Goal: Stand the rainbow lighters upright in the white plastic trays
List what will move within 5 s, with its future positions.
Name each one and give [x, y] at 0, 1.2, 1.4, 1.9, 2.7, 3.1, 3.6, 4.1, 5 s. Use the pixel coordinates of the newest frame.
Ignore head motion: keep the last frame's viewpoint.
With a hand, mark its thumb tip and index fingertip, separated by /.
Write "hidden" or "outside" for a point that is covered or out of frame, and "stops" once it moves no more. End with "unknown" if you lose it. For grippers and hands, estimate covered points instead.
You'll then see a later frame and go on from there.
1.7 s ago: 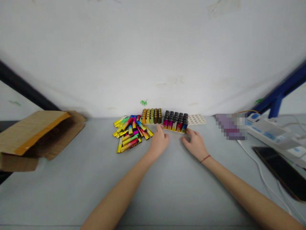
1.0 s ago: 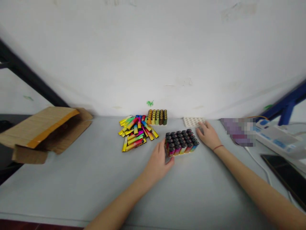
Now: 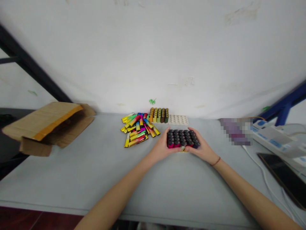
bunch of rainbow lighters: hidden [165, 136] [165, 136] [167, 138] [121, 132] [124, 132] hidden hidden hidden
left hand: [181, 150]/[172, 128] [167, 131]/[168, 133] [166, 131]/[168, 134] [168, 133]/[170, 134] [126, 128]/[122, 130] [128, 131]/[125, 124] [131, 132]/[127, 126] [161, 146]/[158, 130] [180, 152]/[177, 138]
right hand: [184, 147]/[187, 127] [169, 144]/[169, 136] [168, 144]/[170, 138] [170, 146]/[172, 144] [170, 142]/[165, 140] [144, 126]/[143, 124] [142, 119]/[145, 119] [183, 160]/[169, 144] [177, 149]/[176, 148]

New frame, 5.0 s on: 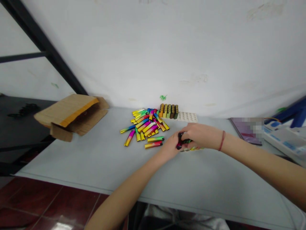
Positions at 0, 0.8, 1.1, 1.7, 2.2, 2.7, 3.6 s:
bunch of rainbow lighters: [180, 141] [179, 138] [178, 136] [144, 108] [147, 112] hidden hidden
left hand: [190, 146]/[187, 134] [187, 143]/[184, 135] [185, 140]/[181, 130] [149, 112]/[144, 110] [150, 112]/[147, 111] [157, 112]/[155, 105] [192, 141]/[194, 133]
right hand: [186, 143]/[185, 143] [189, 136]/[183, 137] [188, 132]/[179, 134] [162, 109]/[158, 103] [153, 110]/[151, 110] [185, 130]/[181, 122] [194, 130]/[192, 130]

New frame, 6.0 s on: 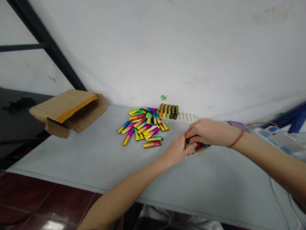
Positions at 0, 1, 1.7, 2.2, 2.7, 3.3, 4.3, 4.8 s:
bunch of rainbow lighters: hidden hidden hidden [193, 138] [192, 139] [190, 127] [191, 155] [188, 151]
left hand: [196, 145]/[192, 135] [144, 121]/[139, 116] [193, 142]/[195, 130] [195, 140]/[196, 137] [197, 145]/[197, 139] [192, 120]/[194, 123] [196, 143]/[197, 146] [200, 161]/[191, 150]
right hand: [191, 136]/[190, 142] [202, 142]/[198, 134] [203, 151]/[208, 155] [202, 149]/[206, 150] [201, 147]/[203, 143] [199, 147]/[202, 143] [193, 153]/[196, 152] [204, 147]/[202, 147]

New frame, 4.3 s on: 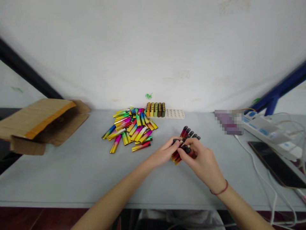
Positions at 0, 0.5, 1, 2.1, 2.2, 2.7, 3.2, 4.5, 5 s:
bunch of rainbow lighters: [178, 151] [175, 148] [173, 147] [173, 153] [166, 147] [128, 120] [129, 125] hidden hidden
bunch of rainbow lighters: [194, 137] [194, 137] [194, 137] [194, 137] [194, 137] [194, 137] [194, 137] [193, 136] [187, 134]
left hand: [182, 140]/[184, 142] [187, 157]/[179, 147] [183, 151]/[177, 144] [184, 156]/[180, 144] [175, 147]/[171, 139] [133, 120]/[127, 114] [137, 122]/[131, 115] [190, 156]/[183, 132] [181, 145]/[179, 123]
right hand: [180, 149]/[183, 148] [189, 142]/[189, 142] [190, 139]/[185, 137] [181, 145]/[178, 142] [182, 148]/[180, 143] [188, 160]/[185, 152] [203, 148]/[202, 142] [185, 136]/[187, 138] [178, 134]/[180, 139]

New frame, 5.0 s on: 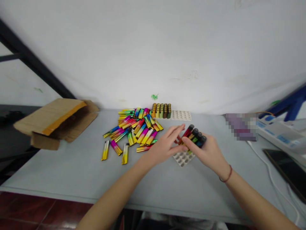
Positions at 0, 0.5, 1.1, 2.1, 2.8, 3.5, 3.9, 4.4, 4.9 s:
bunch of rainbow lighters: [194, 138] [138, 135] hidden hidden hidden hidden hidden hidden hidden
rainbow lighter: [190, 135] [190, 135] [190, 135] [191, 133] [165, 125] [121, 132] [121, 135] hidden hidden
left hand: [188, 149]/[186, 126] [119, 138]/[119, 137] [120, 140]/[122, 135] [131, 138]/[125, 133] [130, 138]/[128, 135] [108, 145]/[107, 137] [113, 143]/[115, 140] stops
right hand: [184, 138]/[186, 142] [136, 138]/[139, 135] [129, 137]/[124, 137] [189, 133]/[189, 135] [163, 128]/[163, 126] [121, 134]/[126, 132] [119, 138]/[125, 137] [119, 140]/[126, 138] [121, 140]/[128, 137]

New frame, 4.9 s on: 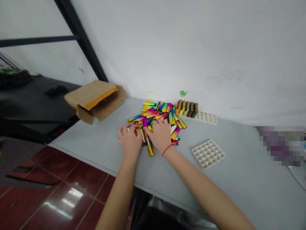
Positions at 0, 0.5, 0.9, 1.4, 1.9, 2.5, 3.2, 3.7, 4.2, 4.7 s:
white plastic tray: [208, 153] [207, 155] [228, 133] [223, 121] [231, 121] [231, 121] [231, 121] [231, 121] [224, 122] [204, 116]
white plastic tray: [207, 118] [207, 118] [207, 118] [207, 118] [207, 118] [207, 118] [207, 116] [210, 129] [220, 149] [220, 149]
left hand: [137, 129]/[139, 127] [156, 128]/[159, 125] [196, 146]/[201, 147] [202, 148]/[205, 149] [201, 151]/[200, 138] [201, 152]/[201, 138] [201, 152]/[200, 138] [198, 145]/[203, 134] [204, 154]/[208, 148] [204, 154]/[208, 148]
right hand: [144, 127]/[150, 127] [209, 168]/[201, 148] [227, 139]/[226, 130] [226, 126]/[221, 122] [207, 150]/[206, 138] [208, 150]/[206, 139] [204, 130]/[204, 121] [206, 144]/[203, 135] [228, 129]/[226, 123] [208, 121]/[206, 118]

